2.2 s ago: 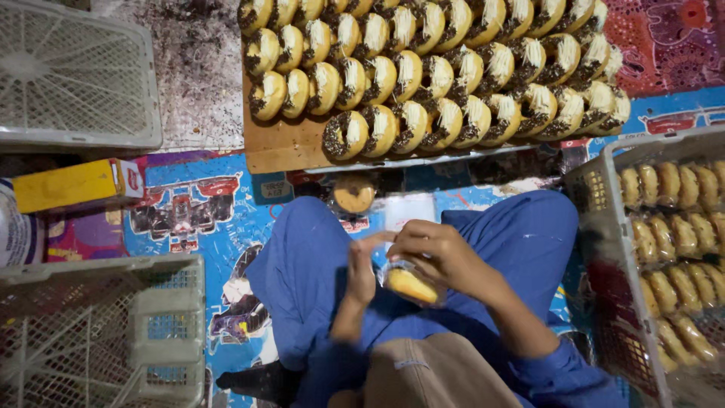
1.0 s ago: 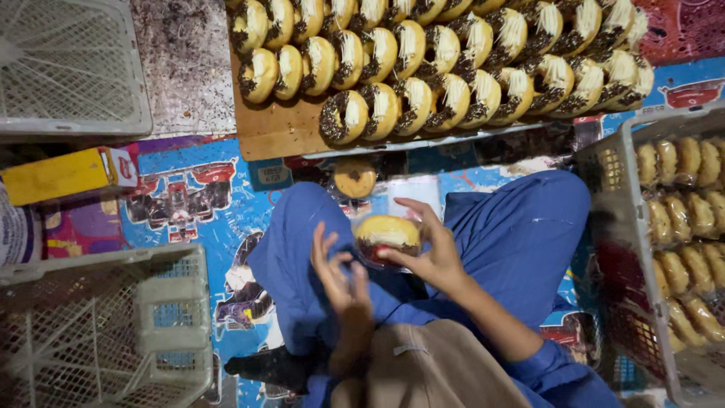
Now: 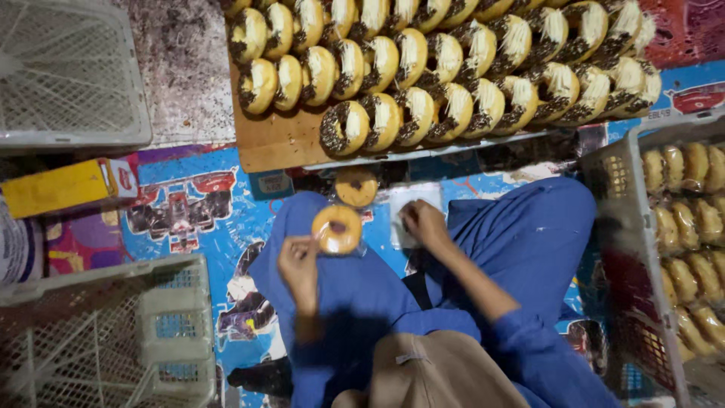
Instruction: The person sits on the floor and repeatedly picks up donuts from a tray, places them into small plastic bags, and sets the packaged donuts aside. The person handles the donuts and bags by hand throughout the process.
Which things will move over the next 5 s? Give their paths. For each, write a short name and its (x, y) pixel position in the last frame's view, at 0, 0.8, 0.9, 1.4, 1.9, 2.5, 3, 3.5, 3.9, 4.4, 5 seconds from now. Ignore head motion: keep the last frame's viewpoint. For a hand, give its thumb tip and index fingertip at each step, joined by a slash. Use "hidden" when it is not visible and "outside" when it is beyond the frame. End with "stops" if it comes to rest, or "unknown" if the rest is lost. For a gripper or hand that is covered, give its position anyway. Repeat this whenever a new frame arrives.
bagged donut: (336, 229) (355, 184) stops
chocolate sprinkle and cream donut: (344, 128) (344, 128) (344, 128) (344, 128) (344, 128) (344, 128) (346, 182) (367, 218) (371, 225) (361, 219) (402, 286)
clear plastic bag with red logo: (412, 213) (414, 220) (425, 213) (455, 229) (445, 207) (311, 216) (297, 206) (325, 197) (333, 202) (353, 211) (397, 278)
left hand: (318, 235)/(312, 239) (442, 227)/(444, 220) (451, 234)/(458, 218) (466, 237)/(467, 217) (465, 257)/(470, 231) (286, 208)/(298, 202) (270, 204)/(285, 187) (288, 216)/(300, 179) (307, 204)/(314, 169) (333, 228)/(338, 169) (352, 240)/(355, 221)
right hand: (401, 218)/(403, 214) (443, 251)/(438, 239) (445, 251)/(440, 235) (477, 247)/(472, 220) (446, 224)/(442, 184) (357, 232)/(352, 195) (350, 208)/(366, 136) (368, 248)/(390, 195) (372, 252)/(388, 198) (358, 245)/(397, 190) (389, 272)/(384, 262)

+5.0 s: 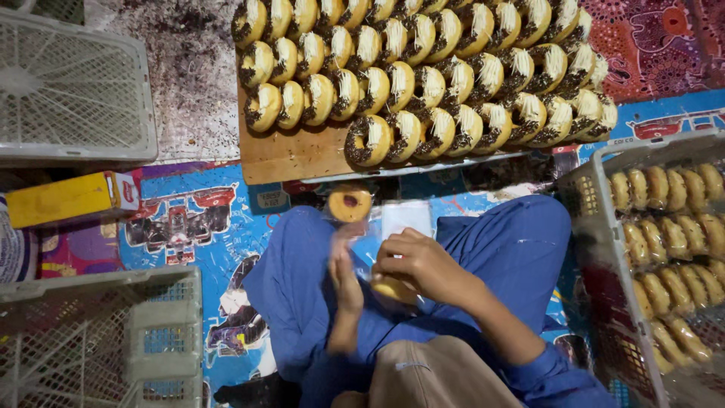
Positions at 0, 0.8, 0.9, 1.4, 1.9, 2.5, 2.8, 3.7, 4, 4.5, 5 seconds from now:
chocolate sprinkle and cream donut: (397, 288) (380, 281) (346, 256) (383, 261) (373, 279) (379, 289) (384, 289) (405, 284) (383, 276) (358, 263) (322, 249)
clear plastic bag with red logo: (392, 283) (380, 281) (346, 256) (383, 266) (374, 281) (380, 292) (384, 290) (405, 285) (382, 277) (359, 263) (322, 250)
left hand: (349, 248)/(352, 232) (362, 268)/(372, 262) (327, 259)/(335, 250) (347, 257)/(344, 236) (338, 243)/(337, 237) (337, 254)/(358, 267) (347, 268)/(352, 284) (374, 304)/(368, 301) (334, 253)/(342, 254) (322, 235)/(320, 238) (299, 263)/(298, 268)
right hand: (385, 276)/(380, 266) (460, 218)/(457, 210) (500, 200)/(500, 197) (386, 258)/(388, 234) (394, 230)/(373, 243) (387, 242)/(370, 254) (390, 244)/(374, 253) (402, 248)/(390, 250) (408, 232)/(389, 236) (379, 216)/(373, 220) (350, 246)/(354, 253)

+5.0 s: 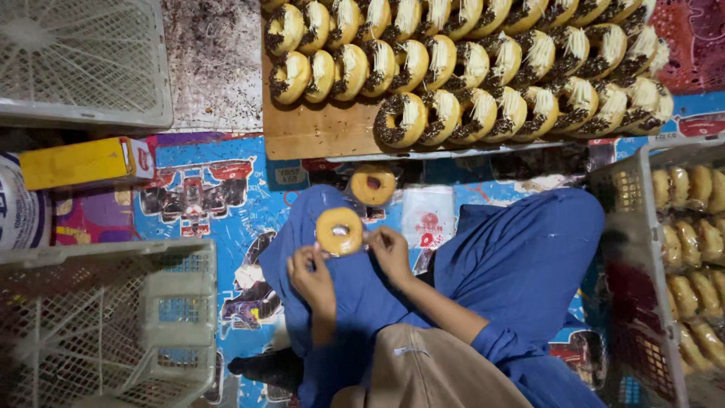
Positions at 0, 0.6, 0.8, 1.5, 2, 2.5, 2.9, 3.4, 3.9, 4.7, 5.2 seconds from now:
bagged donut: (372, 184) (375, 194) (371, 196) (396, 300) outside outside hidden hidden hidden hidden hidden
bagged donut: hidden hidden hidden (372, 310) (711, 276) (721, 326) hidden hidden hidden hidden hidden
chocolate sprinkle and cream donut: (339, 231) (374, 181) (369, 187) (359, 276) outside outside outside hidden hidden hidden hidden
clear plastic bag with red logo: (339, 231) (374, 181) (368, 188) hidden hidden hidden hidden hidden hidden hidden hidden
clear plastic bag with red logo: hidden hidden hidden hidden hidden hidden hidden (430, 206) (423, 214) (432, 224) (403, 221)
left hand: (315, 244)/(314, 249) (365, 177)/(337, 169) (368, 167)/(364, 174) (418, 291)/(381, 232) (443, 301)/(432, 235) (410, 273)/(403, 222) (425, 262)/(416, 225) (380, 215)/(380, 201) (380, 212)/(376, 199) (450, 241)/(458, 226) (365, 210)/(388, 180)
right hand: (367, 229)/(370, 235) (383, 177)/(409, 174) (375, 175)/(400, 176) (371, 336)/(344, 284) (703, 301)/outside (716, 333)/outside outside (415, 236)/(407, 228) (408, 236)/(405, 232) (442, 252)/(432, 235) (383, 262)/(376, 215)

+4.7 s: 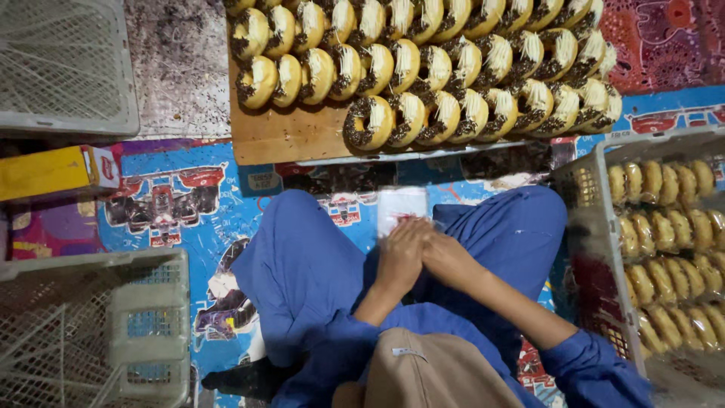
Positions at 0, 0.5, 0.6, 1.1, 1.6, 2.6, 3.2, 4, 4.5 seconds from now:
chocolate sprinkle and cream donut: (368, 122) (368, 122) (368, 122) (359, 155) (352, 221) (367, 236) (358, 220) (417, 267) (417, 286)
clear plastic bag with red logo: (406, 224) (375, 222) (351, 220) (294, 202) (328, 205) (330, 225) (349, 219) (415, 264) (417, 286)
left hand: (422, 240)/(430, 225) (336, 212)/(359, 181) (318, 195)/(335, 185) (265, 207)/(279, 189) (299, 206)/(309, 178) (323, 240)/(303, 193) (356, 249)/(369, 187) (379, 226)/(390, 216) (404, 253)/(405, 254)
right hand: (417, 251)/(406, 235) (355, 264)/(348, 217) (344, 269)/(337, 225) (353, 179)/(374, 107) (360, 252)/(382, 184) (378, 269)/(424, 208) (372, 261)/(418, 207) (405, 251)/(403, 239) (420, 259)/(411, 241)

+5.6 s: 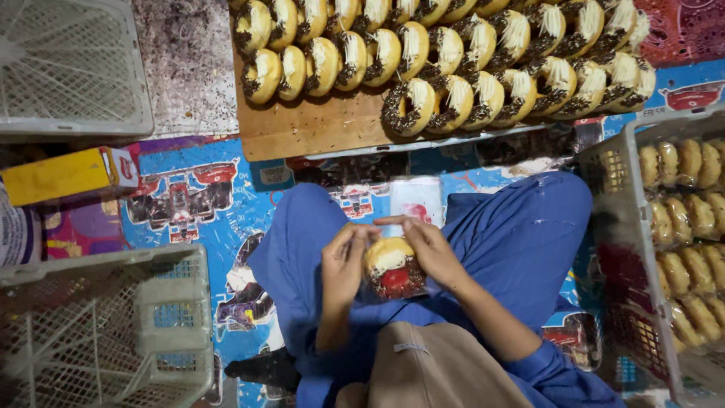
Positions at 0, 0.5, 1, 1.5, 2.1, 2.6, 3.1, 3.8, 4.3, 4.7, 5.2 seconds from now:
chocolate sprinkle and cream donut: (393, 267) (340, 217) (346, 213) (370, 184) stops
chocolate sprinkle and cream donut: (409, 108) (409, 108) (409, 108) (409, 108) (409, 108) (407, 113) (379, 198) (339, 233) (362, 220) (440, 295) (443, 294)
clear plastic bag with red logo: (393, 270) (340, 217) (346, 213) (370, 184) stops
clear plastic bag with red logo: hidden hidden (415, 212) (419, 211) (422, 199) (325, 195) (356, 195) (325, 230) (357, 216) (438, 290) (440, 293)
left hand: (361, 229)/(374, 229) (305, 217)/(309, 218) (328, 216)/(324, 223) (389, 186)/(368, 169) (369, 200)/(383, 166) (295, 192)/(307, 188) (328, 200)/(342, 180) (324, 275)/(342, 174) (357, 225)/(372, 182) (413, 262)/(409, 260) (412, 267)/(414, 261)
right hand: (400, 224)/(379, 224) (370, 198)/(369, 202) (412, 207)/(413, 205) (424, 210)/(424, 204) (412, 226)/(408, 186) (415, 139)/(423, 84) (384, 229)/(399, 188) (369, 264)/(378, 219) (397, 270)/(397, 264) (414, 254)/(412, 234) (434, 273)/(418, 247)

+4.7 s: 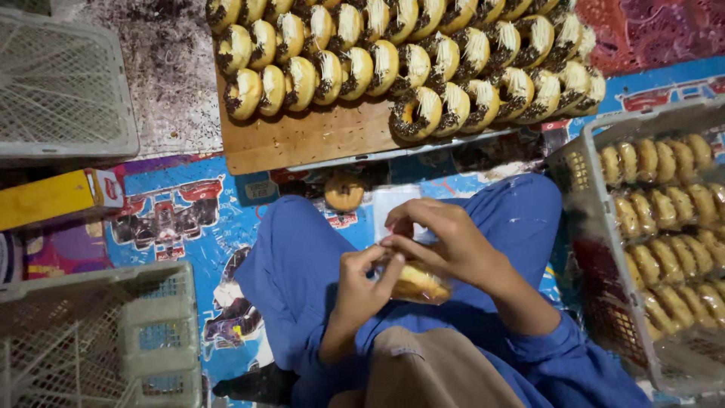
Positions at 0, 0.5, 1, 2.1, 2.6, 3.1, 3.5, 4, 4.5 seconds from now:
chocolate sprinkle and cream donut: (417, 283) (418, 283) (356, 248) (366, 267) (336, 246) (347, 190) stops
clear plastic bag with red logo: (417, 281) (418, 283) (356, 248) (367, 269) (336, 246) (347, 190) stops
clear plastic bag with red logo: hidden hidden (403, 214) (403, 214) (403, 214) (398, 219) (412, 215) (406, 212) (325, 206)
left hand: (394, 259)/(390, 257) (393, 262)/(395, 257) (340, 248)/(348, 232) (330, 235)/(337, 241) (317, 257)/(313, 265) (326, 199)/(323, 192) (416, 213)/(415, 211) (366, 205)/(383, 187) (294, 208)/(312, 195)
right hand: (391, 246)/(388, 228) (410, 263)/(392, 238) (479, 185)/(480, 174) (381, 224)/(364, 236) (364, 246)/(365, 255) (402, 208)/(403, 205) (424, 235)/(421, 227) (396, 259)/(389, 214) (419, 145)/(420, 88)

